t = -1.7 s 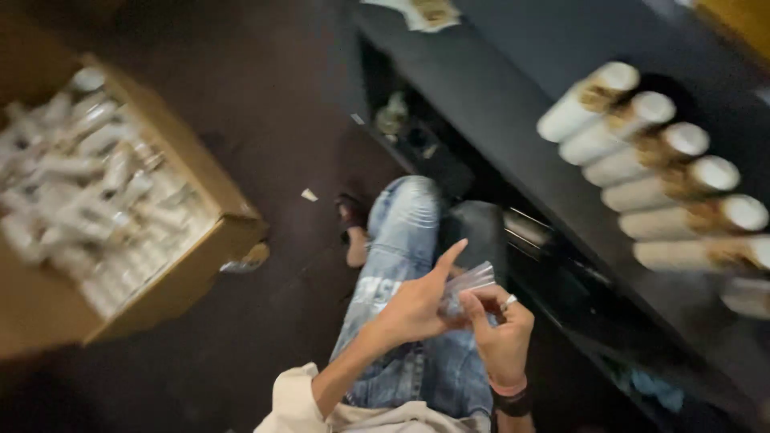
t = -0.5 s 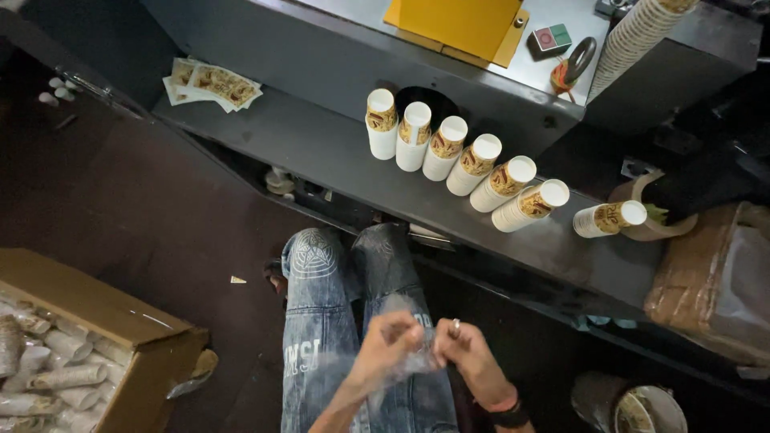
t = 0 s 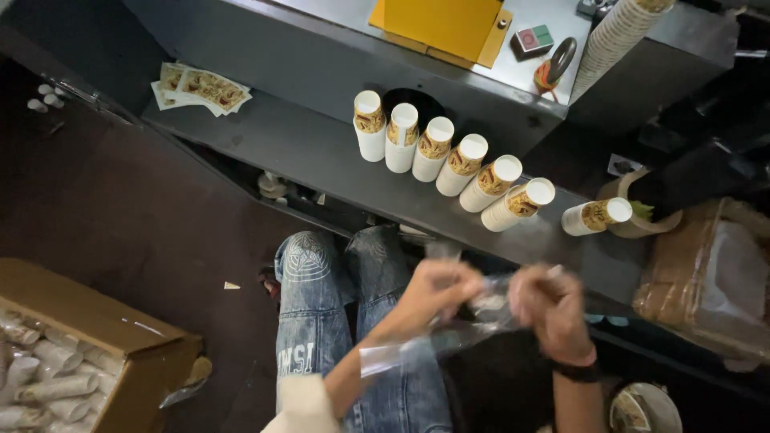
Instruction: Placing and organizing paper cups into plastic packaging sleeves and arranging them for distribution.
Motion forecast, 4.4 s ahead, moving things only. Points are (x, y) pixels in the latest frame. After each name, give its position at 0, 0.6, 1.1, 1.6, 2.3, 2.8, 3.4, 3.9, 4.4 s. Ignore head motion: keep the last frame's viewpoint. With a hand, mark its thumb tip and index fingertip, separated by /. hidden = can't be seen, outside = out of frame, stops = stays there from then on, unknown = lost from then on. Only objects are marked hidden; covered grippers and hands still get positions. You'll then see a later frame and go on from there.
stack of printed paper cups: (517, 204) (449, 309) (357, 406) (121, 403) hidden hidden hidden hidden hidden
clear plastic sleeve: (481, 310) (445, 311) (362, 389) (128, 398) hidden hidden hidden hidden hidden
clear plastic sleeve: hidden hidden hidden outside (364, 344) (370, 386) (372, 375) (403, 413) (466, 222)
left hand: (476, 290)/(481, 294) (445, 277)/(449, 275) (364, 370)/(365, 363) (113, 431)/(132, 404) (364, 380)/(356, 324) (340, 333)/(366, 337) (373, 348)/(378, 348) (412, 408)/(410, 406) (481, 195)/(486, 191)
right hand: (524, 292)/(518, 291) (476, 273)/(474, 269) (423, 298)/(409, 310) (406, 305)/(401, 303) (376, 348)/(381, 352) (394, 334)/(385, 338) (408, 324)/(399, 341) (411, 412)/(409, 400) (519, 172)/(519, 166)

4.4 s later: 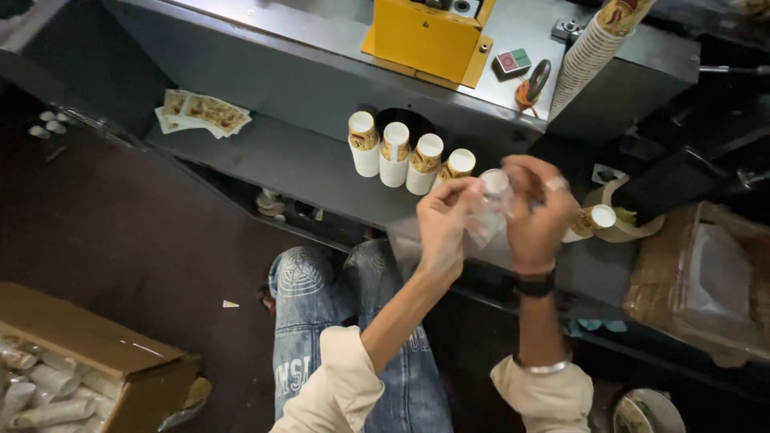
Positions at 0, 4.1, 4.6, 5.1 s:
stack of printed paper cups: hidden (462, 270) (457, 266) (513, 210)
stack of printed paper cups: hidden (376, 347) (380, 369) (363, 331)
left hand: (477, 196)/(481, 193) (347, 384)/(345, 342) (376, 402)/(396, 326) (363, 341)/(373, 293)
right hand: (511, 173)/(511, 168) (490, 210)/(484, 195) (432, 312)/(428, 284) (472, 227)/(498, 214)

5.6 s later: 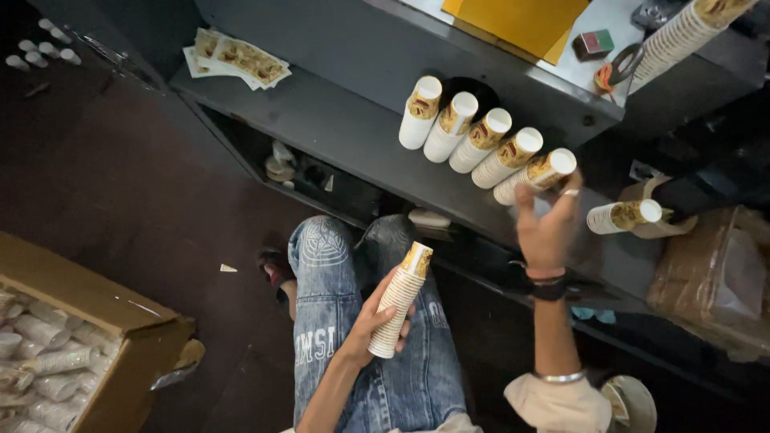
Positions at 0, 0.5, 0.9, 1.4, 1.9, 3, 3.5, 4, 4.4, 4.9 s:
stack of printed paper cups: (399, 301) (399, 302) (401, 307) (431, 292) hidden (556, 199) stops
small stack of paper cups: hidden hidden hidden hidden (393, 304) (478, 299) (622, 214) hidden hidden hidden
short stack of printed paper cups: (623, 216) (623, 216) (623, 216) (623, 216) (623, 216) (623, 216) (592, 222) (577, 219) stops
left hand: (395, 310)/(400, 268) (393, 310)/(398, 267) (391, 318)/(399, 270) (375, 296)/(396, 291) (376, 294)/(394, 292) (408, 299)/(434, 293) (365, 280)/(380, 270) stops
right hand: (517, 187)/(562, 161) (548, 172)/(588, 135) (572, 186)/(608, 162) (449, 288)/(480, 252) unknown

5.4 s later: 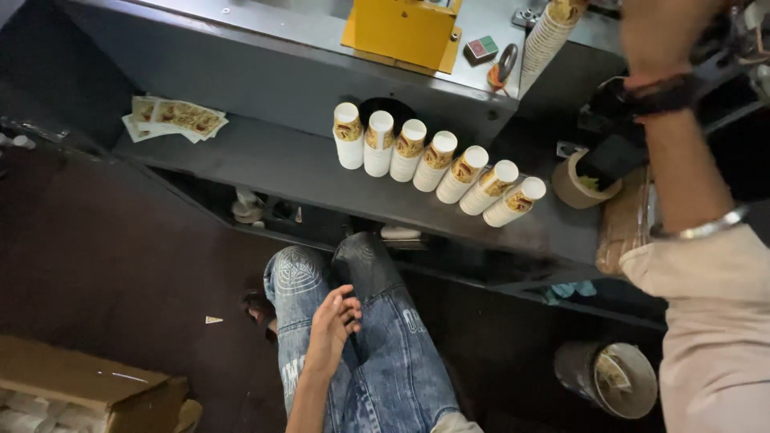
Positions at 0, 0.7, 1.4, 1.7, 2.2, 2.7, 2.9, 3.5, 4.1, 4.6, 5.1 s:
short stack of printed paper cups: hidden hidden (542, 194) (602, 203) (539, 227) (540, 227) (576, 218) (526, 197) stops
bundle of clear plastic sleeves: (674, 225) (674, 225) (674, 225) (674, 225) (674, 225) (674, 225) (674, 225) (674, 225) (669, 215) (664, 216) (660, 214)

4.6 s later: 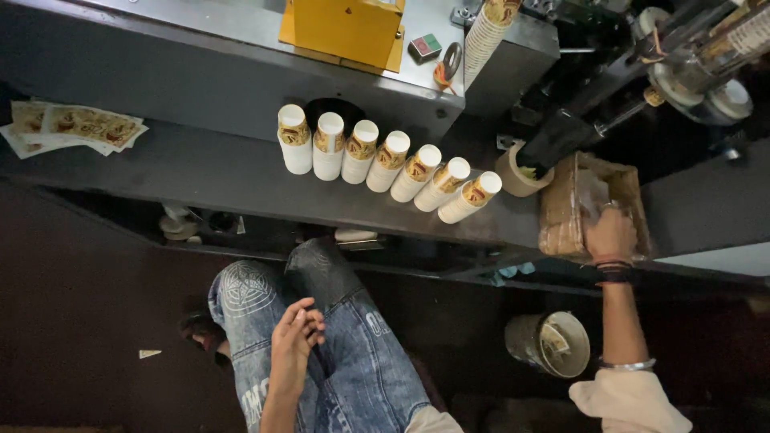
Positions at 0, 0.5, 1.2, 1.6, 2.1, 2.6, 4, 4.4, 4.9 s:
bundle of clear plastic sleeves: (593, 196) (591, 195) (593, 199) (591, 196) (631, 211) (647, 205) (317, 357) (282, 386) (256, 420)
left hand: (301, 311)/(312, 300) (301, 309)/(312, 300) (302, 310)/(313, 300) (303, 309)/(313, 298) (302, 310)/(312, 299) (303, 309)/(313, 298) (289, 341)/(293, 329) (239, 380)/(243, 367) (214, 415)/(197, 395)
right hand: (585, 209)/(600, 214) (605, 201)/(603, 199) (603, 196)/(609, 199) (594, 208)/(606, 211) (647, 209)/(663, 190) (662, 204)/(668, 191) (349, 343)/(345, 337) (330, 380)/(331, 365) (311, 391)/(307, 385)

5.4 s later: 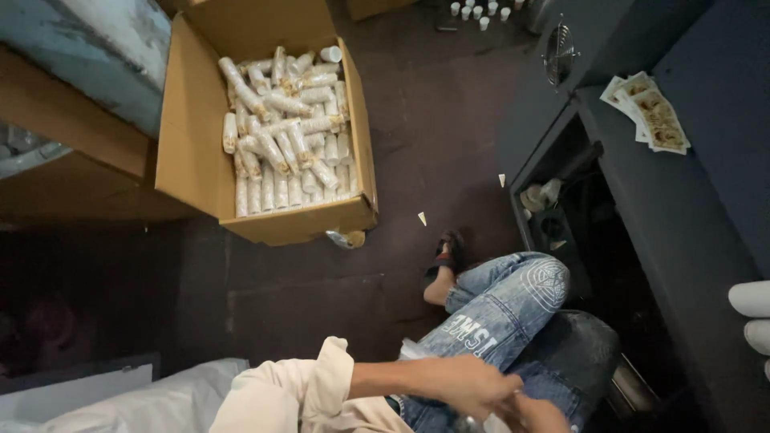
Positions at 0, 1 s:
bundle of clear plastic sleeves: (463, 397) (520, 387)
left hand: (485, 412)/(513, 394) (513, 400)/(519, 384)
right hand: (511, 403)/(507, 402) (574, 419)/(569, 416)

